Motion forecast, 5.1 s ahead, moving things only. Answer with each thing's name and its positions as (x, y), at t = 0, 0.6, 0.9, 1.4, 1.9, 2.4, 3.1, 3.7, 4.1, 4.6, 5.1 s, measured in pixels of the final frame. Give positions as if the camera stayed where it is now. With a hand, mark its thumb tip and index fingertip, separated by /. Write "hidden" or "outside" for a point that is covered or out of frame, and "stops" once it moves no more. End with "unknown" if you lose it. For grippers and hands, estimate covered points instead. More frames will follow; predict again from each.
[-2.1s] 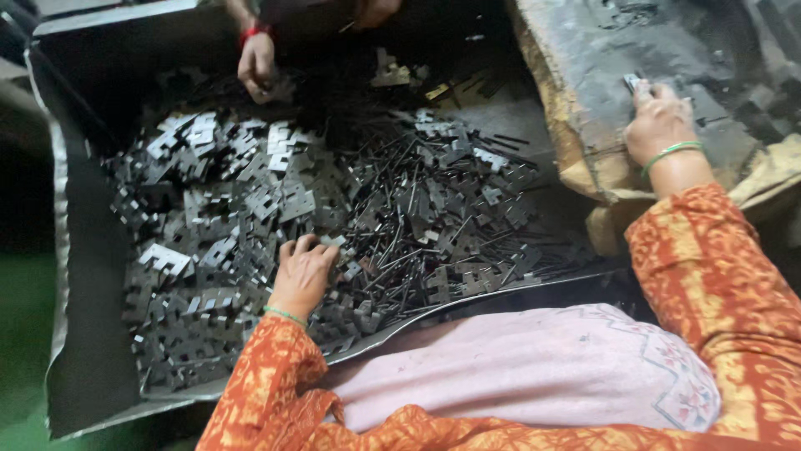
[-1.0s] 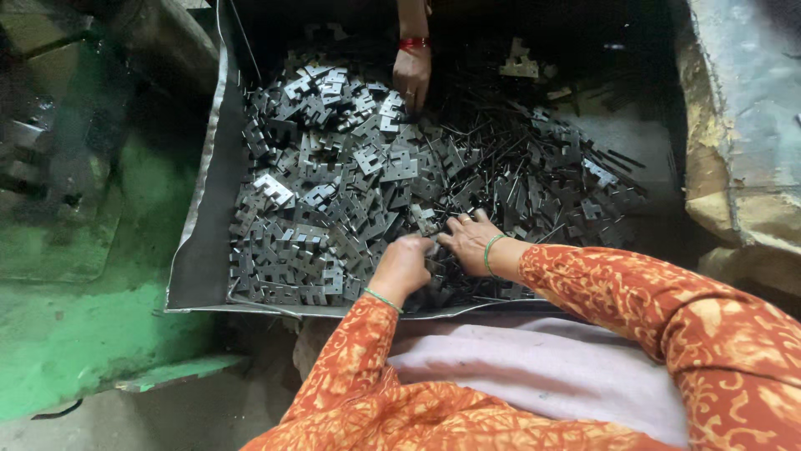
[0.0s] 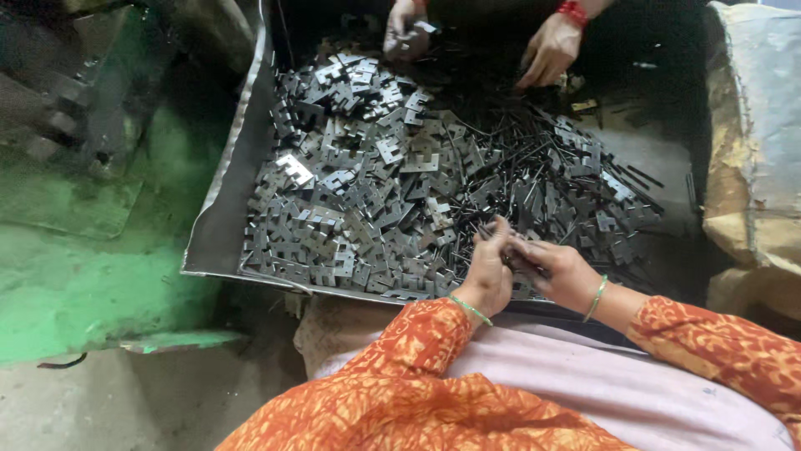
notched metal hinge leaf: (508, 252) (586, 196) outside outside hidden hidden hidden hidden hidden hidden hidden
notched metal hinge leaf: (514, 254) (590, 198) outside outside hidden hidden hidden hidden hidden hidden hidden
notched metal hinge leaf: hidden hidden (457, 239) (417, 201) (478, 248) (442, 231) (517, 233) (753, 149) outside hidden hidden
notched metal hinge leaf: hidden hidden hidden hidden (553, 255) (574, 223) (519, 227) (755, 150) outside hidden hidden
notched metal hinge leaf: hidden hidden hidden hidden hidden hidden hidden hidden (419, 219) (463, 271) (435, 224)
left hand: (495, 220)/(509, 227) (405, 229)/(408, 215) (460, 241)/(460, 229) (420, 210)/(417, 175) (473, 251)/(473, 247) (447, 208)/(454, 207) (519, 243)/(519, 240) (423, 230)/(412, 219) (390, 202)/(415, 213) (455, 266)/(455, 267) (461, 222)/(460, 226)
right hand: (526, 266)/(512, 238) (603, 215)/(596, 196) outside (532, 277)/(524, 247) (539, 264)/(540, 255) (573, 223)/(571, 201) (538, 252)/(527, 218) (757, 177)/(778, 137) (708, 188)/(725, 155) (550, 281)/(535, 264) (585, 224)/(576, 201)

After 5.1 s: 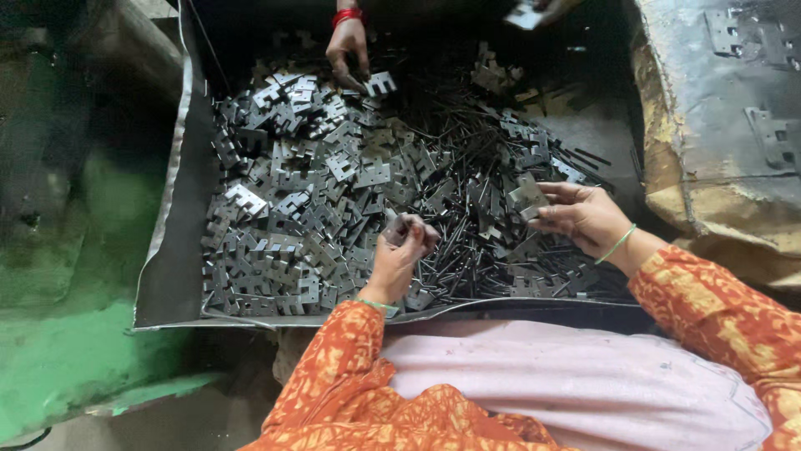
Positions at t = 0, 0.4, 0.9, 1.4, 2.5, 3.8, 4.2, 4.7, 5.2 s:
notched metal hinge leaf: (398, 229) (463, 260) (435, 246) (533, 178) (754, 147) hidden hidden hidden hidden
notched metal hinge leaf: (528, 198) (484, 216) (494, 211) (536, 176) (759, 147) hidden hidden hidden hidden
notched metal hinge leaf: hidden hidden hidden hidden (430, 226) (480, 257) (687, 118) (739, 121) (752, 149)
notched metal hinge leaf: hidden hidden hidden hidden hidden (488, 256) (691, 117) (741, 121) (758, 149)
notched metal hinge leaf: hidden hidden hidden hidden hidden hidden hidden (410, 247) (399, 209)
left hand: (422, 224)/(423, 228) (472, 263)/(475, 243) (453, 242)/(446, 228) (449, 251)/(444, 227) (452, 226)/(449, 221) (465, 227)/(496, 234) (399, 271)/(404, 245) (408, 249)/(404, 244) (386, 208)/(399, 196)
right hand: (542, 209)/(530, 187) (494, 229)/(483, 204) (506, 229)/(496, 204) (552, 189)/(546, 167) (539, 262)/(523, 245) (491, 269)/(469, 235) (694, 134)/(707, 102) (732, 121)/(731, 109) (529, 250)/(530, 225)

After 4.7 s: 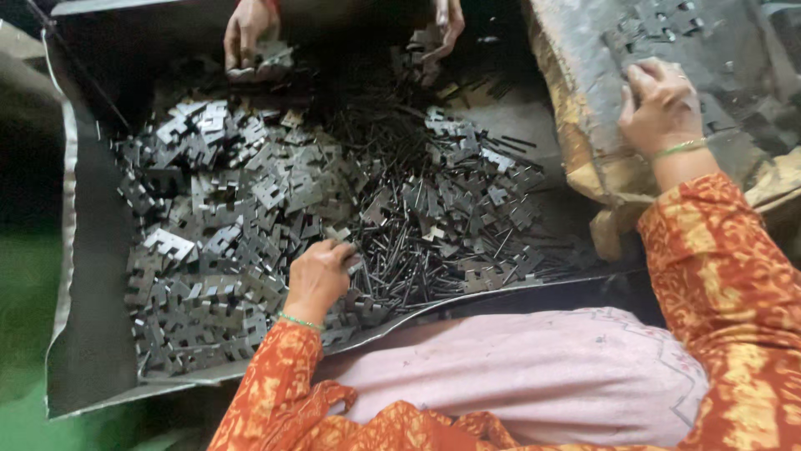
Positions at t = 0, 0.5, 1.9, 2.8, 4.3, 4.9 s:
notched metal hinge leaf: (635, 85) (650, 109) hidden hidden hidden hidden
notched metal hinge leaf: (636, 85) (654, 109) hidden hidden hidden hidden
notched metal hinge leaf: (349, 259) (322, 225) (414, 247) hidden (647, 108) hidden
notched metal hinge leaf: hidden hidden (433, 254) hidden (652, 108) hidden
notched metal hinge leaf: hidden hidden hidden hidden (348, 225) (378, 257)
notched metal hinge leaf: hidden hidden hidden hidden (457, 225) (436, 221)
left hand: (355, 258)/(350, 254) (320, 223)/(331, 208) (419, 227)/(422, 226) (347, 256)/(345, 245) (365, 222)/(341, 220) (375, 229)/(384, 220)
right hand: (627, 87)/(624, 76) (475, 236)/(472, 212) (438, 257)/(423, 235) (648, 77)/(644, 71) (472, 207)/(464, 204) (448, 228)/(435, 189)

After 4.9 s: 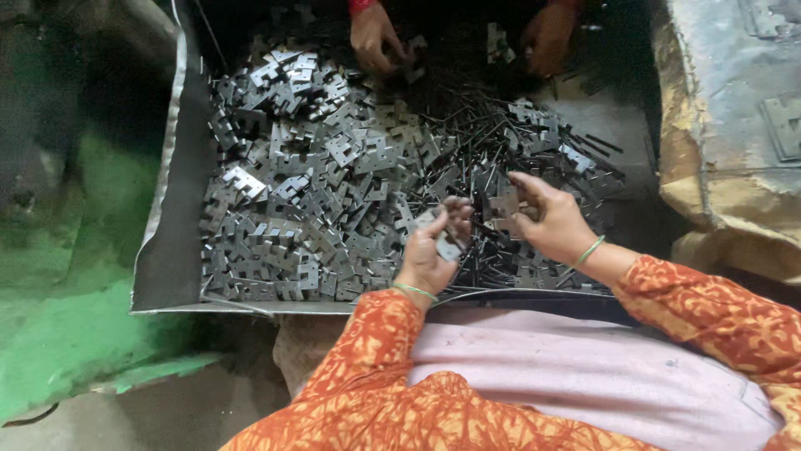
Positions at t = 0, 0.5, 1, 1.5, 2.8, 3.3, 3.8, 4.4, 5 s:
notched metal hinge leaf: (437, 234) (545, 176) hidden hidden hidden hidden hidden hidden hidden
notched metal hinge leaf: (504, 209) (548, 174) hidden hidden hidden hidden hidden hidden hidden
notched metal hinge leaf: hidden hidden hidden (383, 194) (454, 240) (506, 219) (694, 102) (785, 123) hidden
notched metal hinge leaf: hidden hidden hidden hidden (467, 236) (508, 214) (698, 101) (800, 122) hidden
notched metal hinge leaf: hidden hidden hidden hidden hidden hidden (391, 223) (444, 230) (430, 204)
left hand: (440, 206)/(450, 198) (413, 233)/(419, 214) (422, 254)/(423, 218) (387, 199)/(374, 181) (446, 215)/(462, 206) (410, 285)/(407, 259) (404, 226)/(400, 214) (457, 238)/(455, 221) (455, 199)/(445, 191)
right hand: (516, 219)/(510, 176) (557, 185)/(553, 156) (726, 84)/(734, 71) (533, 239)/(516, 225) (485, 247)/(473, 215) (526, 228)/(512, 205) (700, 125)/(710, 87) (554, 231)/(541, 226) (518, 240)/(521, 230)

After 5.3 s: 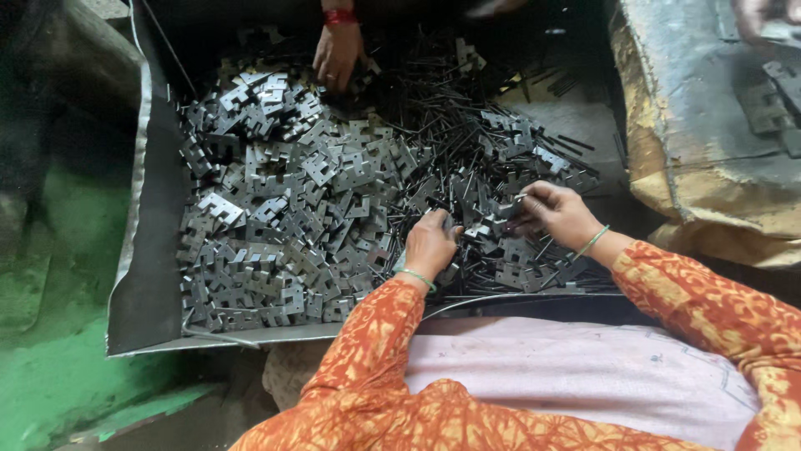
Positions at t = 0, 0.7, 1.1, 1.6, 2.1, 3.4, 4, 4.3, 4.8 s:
notched metal hinge leaf: (446, 225) (434, 249) (472, 187) (756, 59) (759, 108) hidden hidden hidden hidden
notched metal hinge leaf: (513, 210) (452, 254) (475, 185) (758, 58) (765, 107) hidden hidden hidden hidden
notched metal hinge leaf: hidden hidden hidden (426, 255) (430, 195) (431, 235) (671, 87) (752, 48) (728, 102)
notched metal hinge leaf: hidden hidden hidden hidden hidden (500, 191) (675, 85) (754, 49) (731, 101)
left hand: (461, 223)/(446, 216) (407, 218)/(457, 217) (436, 206)/(441, 189) (413, 269)/(404, 244) (404, 223)/(400, 188) (426, 206)/(438, 200) (445, 272)/(462, 262) (436, 264)/(448, 260) (337, 210)/(355, 187)
right hand: (526, 202)/(519, 202) (485, 282)/(447, 274) (497, 203)/(483, 175) (751, 90)/(768, 46) (512, 220)/(522, 210) (499, 196)/(491, 174) (657, 100)/(662, 71) (735, 50)/(730, 38) (513, 258)/(501, 222)

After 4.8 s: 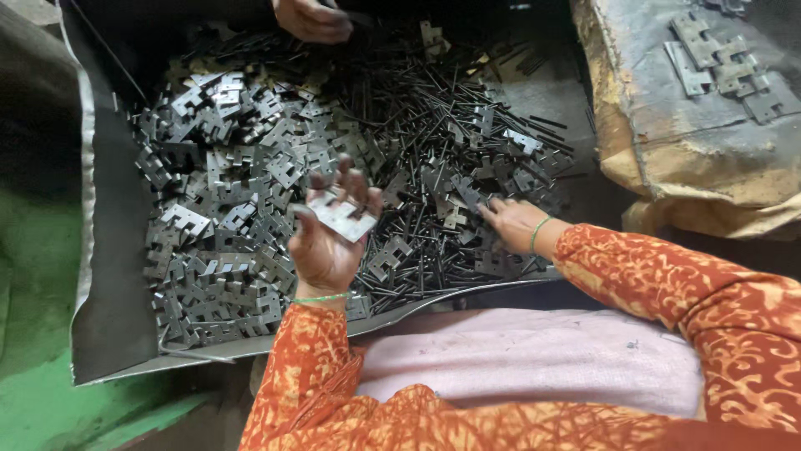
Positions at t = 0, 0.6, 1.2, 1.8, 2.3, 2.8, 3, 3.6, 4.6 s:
notched metal hinge leaf: (340, 215) (435, 236) (395, 234) (435, 189) (675, 33) (668, 70) stops
notched metal hinge leaf: hidden (511, 196) (458, 195) (440, 180) (679, 32) (678, 67) stops
notched metal hinge leaf: hidden hidden hidden hidden hidden (332, 222) (390, 228) (416, 239) (422, 251)
notched metal hinge leaf: hidden hidden hidden hidden hidden hidden hidden (488, 244) (432, 252)
left hand: (298, 212)/(314, 185) (431, 239)/(431, 237) (397, 210)/(410, 206) (420, 218)/(422, 201) (394, 267)/(391, 255) (332, 228)/(330, 204) (406, 225)/(404, 221) (416, 252)/(408, 242) (390, 226)/(430, 221)
right hand: (494, 242)/(479, 206) (502, 199)/(501, 188) (493, 204)/(476, 193) (465, 198)/(455, 177) (678, 71)/(680, 41) (499, 249)/(499, 224) (491, 260)/(504, 232) (491, 242)/(485, 232) (463, 278)/(432, 262)

